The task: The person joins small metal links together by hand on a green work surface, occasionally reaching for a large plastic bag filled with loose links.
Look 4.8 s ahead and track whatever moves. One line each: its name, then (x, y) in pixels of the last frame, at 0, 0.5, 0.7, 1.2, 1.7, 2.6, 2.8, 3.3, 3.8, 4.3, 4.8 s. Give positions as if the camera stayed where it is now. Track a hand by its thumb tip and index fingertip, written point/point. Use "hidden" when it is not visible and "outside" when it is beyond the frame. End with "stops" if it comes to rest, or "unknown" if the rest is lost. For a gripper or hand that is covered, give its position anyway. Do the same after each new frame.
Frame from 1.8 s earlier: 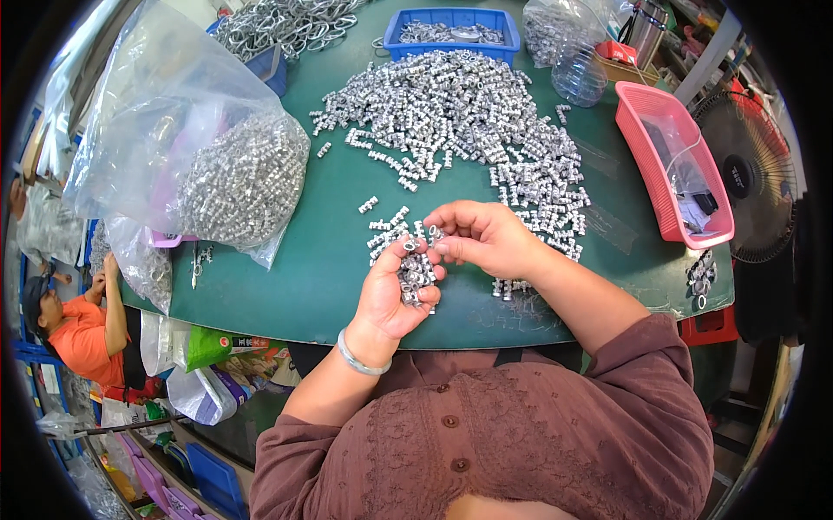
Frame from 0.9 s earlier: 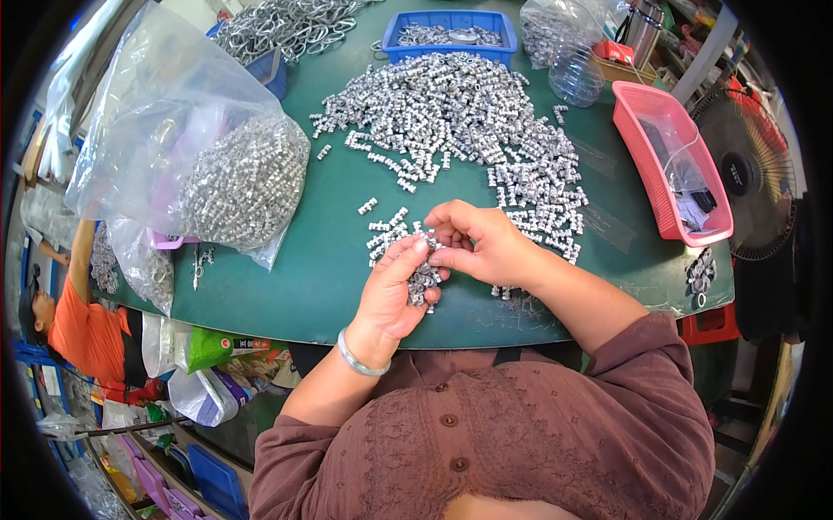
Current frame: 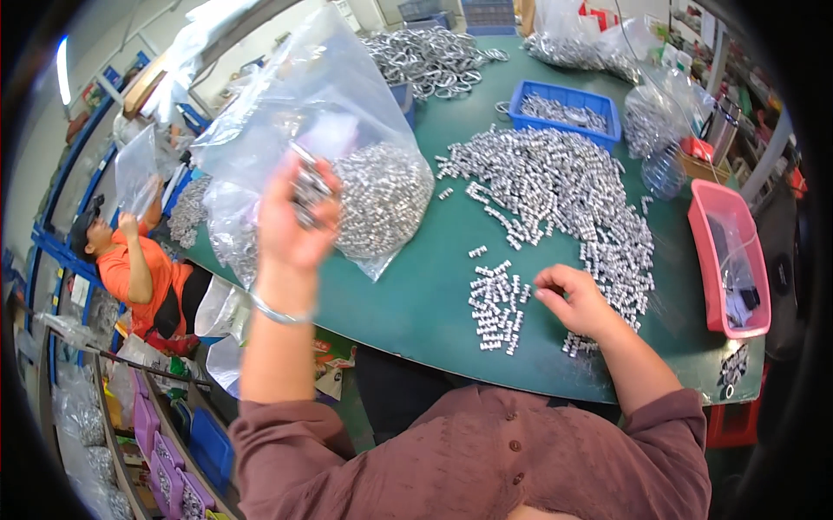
handful of small metal links: (310, 190) (229, 62) hidden hidden hidden hidden hidden hidden hidden hidden hidden
large pile of small metal links: (553, 188) (553, 188) (553, 188) (559, 185) (548, 191) (550, 232) (548, 237) (541, 244) (546, 256) (540, 258) (534, 259)
left hand: (285, 157)/(305, 158) (244, 58)/(240, 64) (313, 103)/(309, 112) (399, 168)/(404, 152) (483, 135)/(474, 125) (534, 211)/(527, 200) (525, 237)/(527, 216) (536, 141)/(526, 126) (555, 165)/(543, 153) (519, 141)/(514, 140) (511, 148)/(502, 136)
right hand: (540, 294)/(539, 286) (534, 302)/(533, 292) (541, 291)/(541, 282) (594, 180)/(607, 168) (584, 153)/(601, 152) (565, 208)/(566, 187) (567, 231)/(566, 209) (586, 155)/(589, 156) (583, 175)/(581, 172) (559, 157)/(563, 142) (549, 165)/(557, 148)

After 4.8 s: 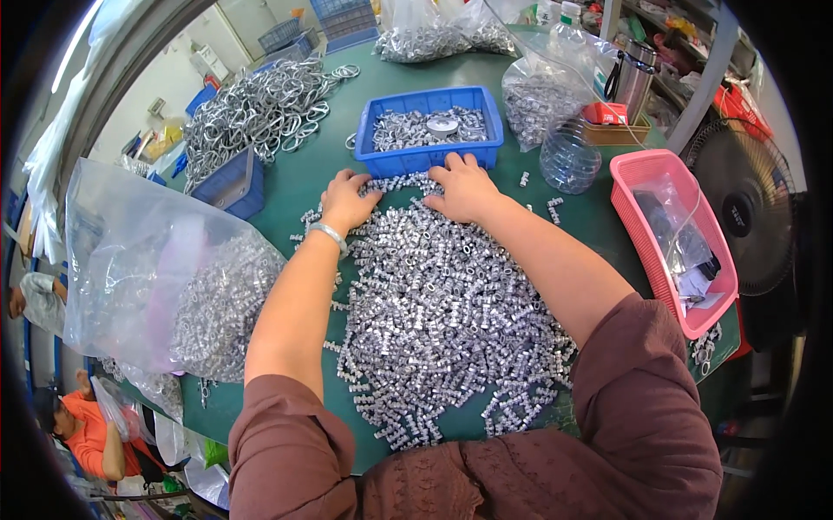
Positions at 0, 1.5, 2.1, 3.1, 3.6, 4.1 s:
handful of small metal links: hidden hidden hidden (448, 455) (408, 453) (416, 451)
left hand: (383, 191)/(371, 176) (355, 209)/(338, 194) (374, 401)/(362, 369) (442, 462)/(441, 450) (395, 450)/(410, 446) (418, 450)/(421, 437)
right hand: (431, 202)/(437, 174) (458, 239)/(453, 223) (475, 420)/(479, 409) (457, 459)/(459, 453) (460, 440)/(457, 431) (457, 443)/(457, 438)

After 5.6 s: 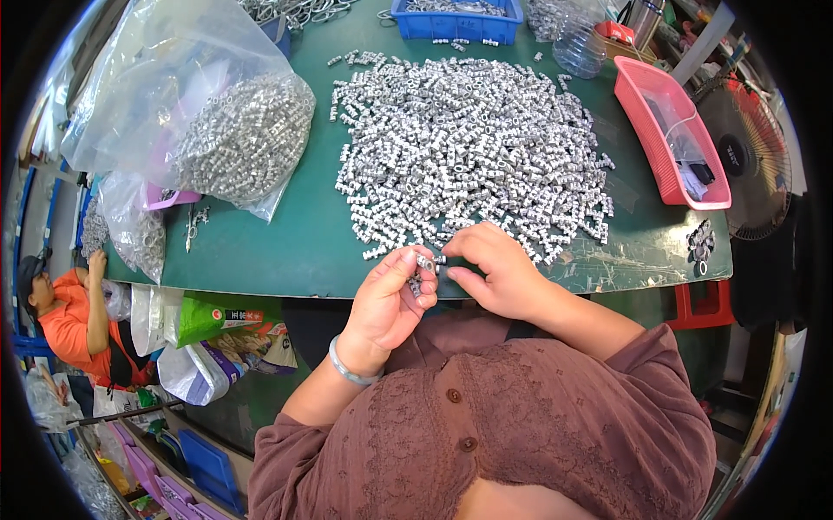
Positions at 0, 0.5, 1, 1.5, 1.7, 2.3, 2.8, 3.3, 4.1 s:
handful of small metal links: (419, 270) (399, 278) (408, 276) (392, 284) (399, 281) (379, 286) (346, 293) (358, 306) (378, 294)
left hand: (409, 251)/(424, 254) (386, 258)/(400, 248) (397, 258)/(412, 256) (377, 263)/(390, 252) (419, 278)/(416, 263) (369, 260)/(385, 256) (327, 276)/(339, 269) (357, 282)/(360, 272) (371, 272)/(383, 268)
right hand: (454, 275)/(447, 252) (455, 268)/(453, 257) (445, 286)/(442, 259) (440, 283)/(435, 256) (437, 284)/(427, 257) (428, 288)/(423, 268) (412, 273)/(419, 257) (426, 270)/(425, 261) (439, 260)/(435, 248)

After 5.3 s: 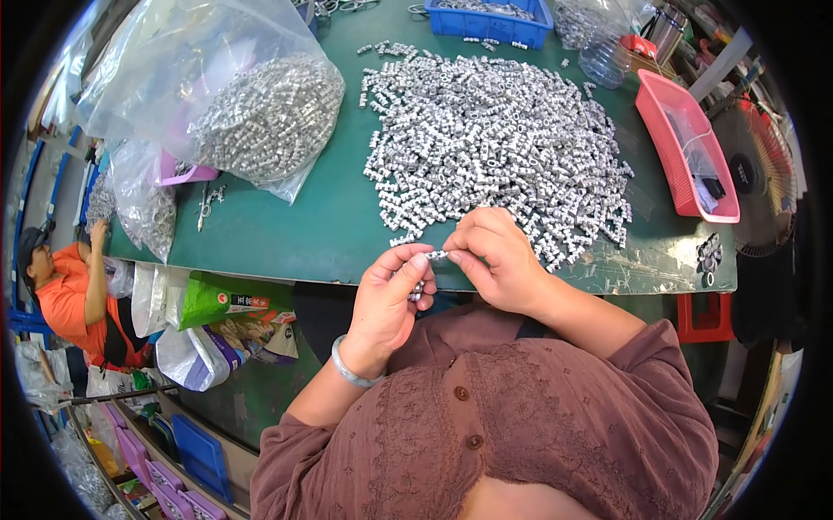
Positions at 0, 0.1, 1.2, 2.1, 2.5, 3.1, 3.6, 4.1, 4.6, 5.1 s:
handful of small metal links: (416, 287) (414, 281) (410, 293) (416, 280) (426, 294) (427, 285) (423, 284) (432, 291) (438, 285) (437, 286)
left hand: (419, 258)/(424, 250) (411, 253)/(421, 248) (413, 262)/(418, 258) (404, 253)/(421, 249) (436, 268)/(435, 261) (423, 252)/(436, 256) (414, 259)/(427, 253) (443, 266)/(443, 256) (442, 247)/(448, 252) (442, 248)/(445, 251)
right hand: (458, 254)/(455, 246) (460, 255)/(457, 242) (467, 251)/(469, 242) (480, 253)/(482, 245) (491, 253)/(490, 244) (485, 248)/(486, 225) (490, 253)/(488, 237) (488, 254)/(490, 249) (480, 264)/(480, 251) (487, 261)/(482, 249)

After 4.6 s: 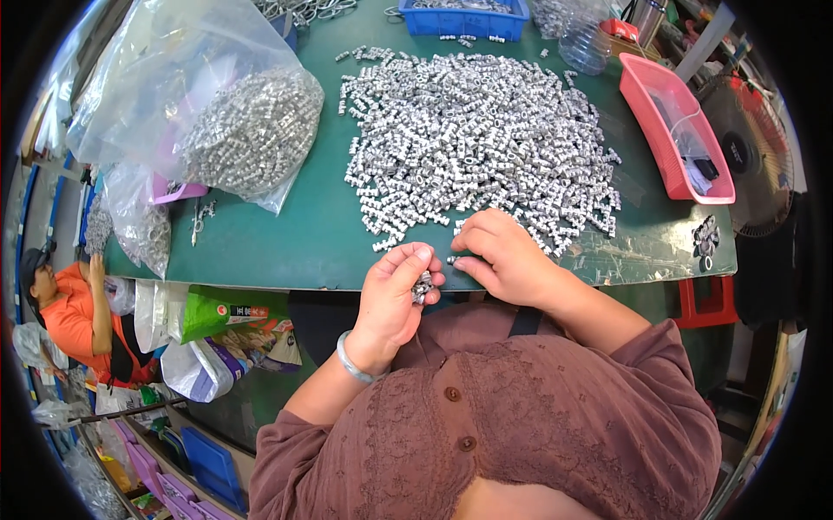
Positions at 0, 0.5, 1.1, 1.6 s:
left hand: (424, 248)/(430, 252) (423, 250)/(428, 252) (419, 257)/(428, 246) (395, 258)/(408, 244)
right hand: (464, 263)/(462, 250) (471, 259)/(465, 247) (477, 247)/(476, 230) (480, 244)/(481, 235)

